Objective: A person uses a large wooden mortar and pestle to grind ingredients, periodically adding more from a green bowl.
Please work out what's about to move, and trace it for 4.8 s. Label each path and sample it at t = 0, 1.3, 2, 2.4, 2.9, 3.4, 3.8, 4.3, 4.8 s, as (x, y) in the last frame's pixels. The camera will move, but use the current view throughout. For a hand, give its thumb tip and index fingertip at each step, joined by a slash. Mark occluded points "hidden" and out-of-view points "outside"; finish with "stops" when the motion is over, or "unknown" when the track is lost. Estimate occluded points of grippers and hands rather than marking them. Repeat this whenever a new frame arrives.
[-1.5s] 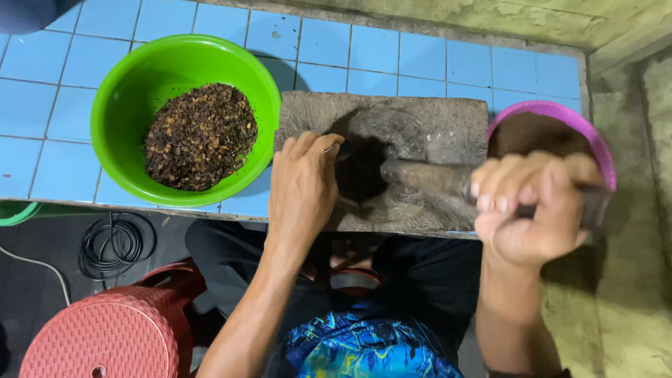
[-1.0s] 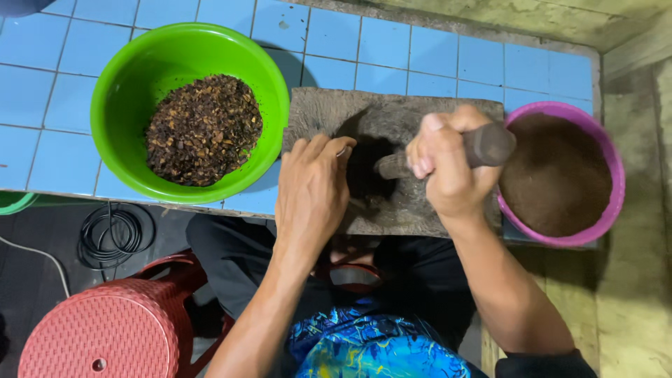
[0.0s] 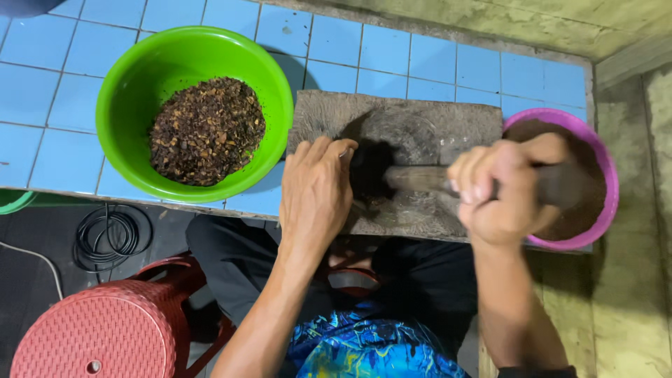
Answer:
wooden pestle: (454, 181) (454, 191) (455, 177) (463, 158) (467, 171) (439, 171) (489, 168) (477, 196) (505, 221)
metal spoon: (343, 154) (357, 157) (375, 154) (336, 135) (345, 137) (348, 139) (351, 138) (380, 152) hidden
left hand: (347, 153)/(354, 146) (354, 163)/(371, 155) (374, 153)/(379, 151) (341, 140)/(358, 132) (344, 140)/(358, 135) (349, 140)/(359, 137) (352, 140)/(364, 135) (370, 144)/(392, 135) (378, 182)/(384, 184)
right hand: (506, 151)/(498, 185) (479, 172)/(491, 192) (493, 152)/(478, 191) (514, 128)/(513, 155) (517, 128)/(522, 159) (456, 130)/(463, 159) (499, 182)/(564, 172) (520, 183)/(505, 217) (583, 222)/(570, 236)

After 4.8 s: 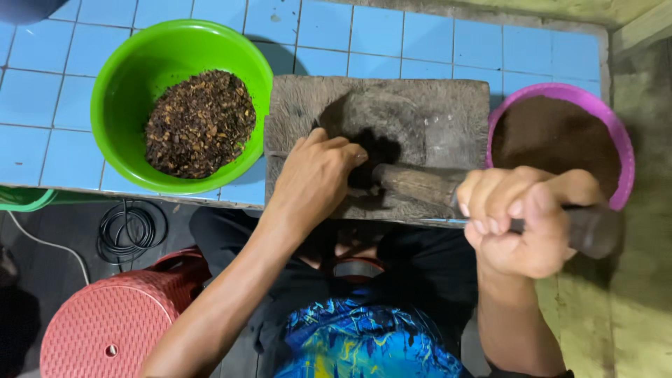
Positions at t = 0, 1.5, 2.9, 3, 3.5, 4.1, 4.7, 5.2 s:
wooden pestle: (460, 196) (386, 140) (500, 211) (504, 220) (502, 244) stops
metal spoon: hidden (308, 137) (354, 139) (354, 156) (362, 145) (335, 152) (348, 149) (344, 164)
left hand: (351, 163)/(359, 165) (310, 133)/(321, 128) (343, 144)/(360, 145) (348, 156)/(365, 156) (354, 143)/(371, 144) (345, 152)/(358, 157) (348, 147)/(358, 143) (345, 157)/(365, 156)
right hand: (536, 195)/(526, 210) (400, 94)/(411, 124) (566, 269)/(602, 274) (660, 324)/(599, 298) (643, 357)/(575, 317) (636, 350)/(581, 322) (625, 345)/(588, 316) (634, 346)/(593, 315)

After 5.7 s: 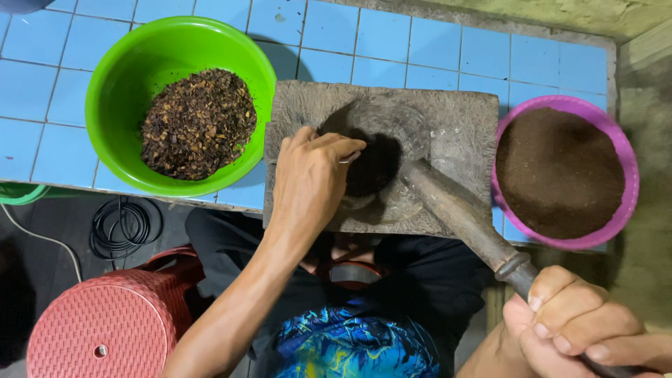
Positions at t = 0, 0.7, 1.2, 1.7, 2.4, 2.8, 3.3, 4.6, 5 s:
wooden pestle: (511, 267) (475, 201) (379, 145) (423, 143) (443, 159) (395, 170) (456, 162) (387, 178) (424, 153)
metal spoon: (348, 160) (329, 163) (312, 152) stops
left hand: (347, 151)/(364, 146) (325, 155)/(348, 147) (321, 140)/(334, 129) stops
right hand: outside/(579, 352) (645, 209)/(585, 233) (376, 90)/(398, 131) (494, 94)/(500, 113) (458, 187)/(498, 158) (398, 143)/(412, 178) (489, 180)/(536, 153) (467, 150)/(439, 155) (558, 85)/(509, 140)

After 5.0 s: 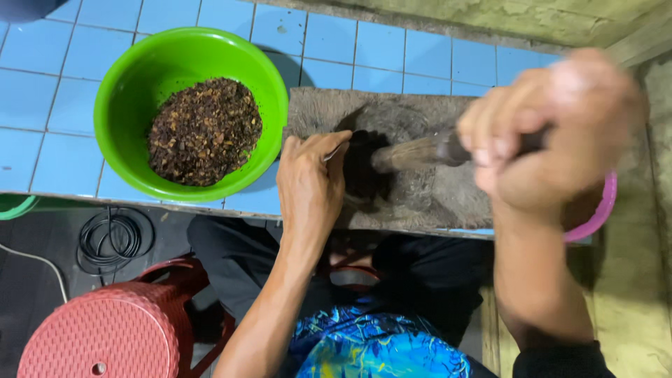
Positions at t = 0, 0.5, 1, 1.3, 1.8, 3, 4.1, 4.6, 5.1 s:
wooden pestle: (449, 148) (435, 170) (412, 150) (455, 188) (489, 211) (450, 185) (463, 156) (451, 179) (414, 160)
metal spoon: (333, 153) (334, 154) (332, 152) (363, 154) (373, 166) hidden (332, 155) (334, 158) (329, 156)
left hand: (340, 145)/(352, 133) (344, 145)/(353, 135) (341, 143)/(352, 132) (359, 149)/(372, 142) (375, 162)/(379, 165) (364, 149)/(372, 154) (342, 143)/(351, 132) (344, 147)/(352, 136) (338, 143)/(351, 132)
right hand: (570, 85)/(525, 134) (473, 129)/(471, 168) (420, 105)/(437, 144) (498, 176)/(489, 215) (566, 231)/(574, 248) (495, 169)/(481, 212) (477, 181)/(545, 174) (527, 157)/(513, 186) (431, 133)/(440, 157)

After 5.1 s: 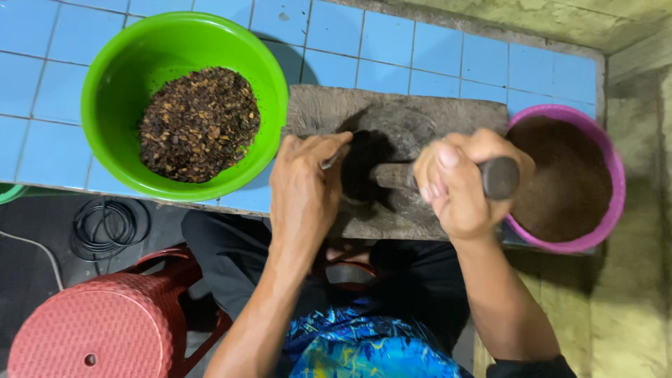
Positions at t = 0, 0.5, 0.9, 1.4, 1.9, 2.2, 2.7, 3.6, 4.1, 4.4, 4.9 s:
wooden pestle: (422, 176) (490, 196) (426, 203) (462, 186) (482, 216) (466, 229) (499, 194) (431, 190) (518, 243) (525, 256) (514, 251)
metal spoon: (330, 162) (336, 164) (335, 163) (331, 162) (357, 157) (372, 166) (342, 158) (339, 160) (371, 171) (366, 193) (367, 167)
left hand: (340, 149)/(354, 137) (347, 153)/(355, 141) (343, 152)/(356, 144) (342, 151)/(354, 138) (341, 159)/(370, 139) (363, 167)/(375, 178) (344, 147)/(359, 136) (351, 147)/(357, 134) (366, 172)/(383, 165) (360, 194)/(378, 185) (363, 159)/(378, 156)
right hand: (442, 148)/(452, 174) (569, 221)/(607, 240) (453, 194)/(459, 231) (490, 221)/(506, 221) (534, 236)/(541, 250) (499, 226)/(493, 261) (532, 254)/(585, 250) (468, 172)/(477, 200) (629, 296)/(615, 306) (645, 305)/(638, 314) (626, 308)/(606, 313)

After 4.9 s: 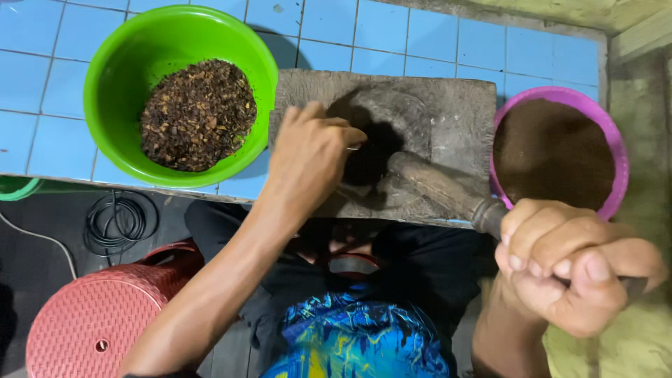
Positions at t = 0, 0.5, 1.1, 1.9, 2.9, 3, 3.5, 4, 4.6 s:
wooden pestle: (485, 215) (482, 215) (477, 230) (479, 229) (396, 145) (409, 154) (430, 148) (441, 157) (395, 170)
metal spoon: (353, 148) (360, 174) (367, 146) (356, 139) (318, 138) stops
left hand: (347, 139)/(364, 137) (352, 173)/(372, 165) (376, 145)/(382, 138) (361, 136)/(365, 132) (325, 128)/(335, 118) stops
right hand: (588, 262)/(573, 270) (578, 266)/(563, 276) (561, 306)/(546, 304) (564, 306)/(548, 304) (430, 94)/(449, 135) (450, 128)/(450, 138) (442, 171)/(467, 176) (515, 129)/(496, 168) (415, 164)/(413, 202)

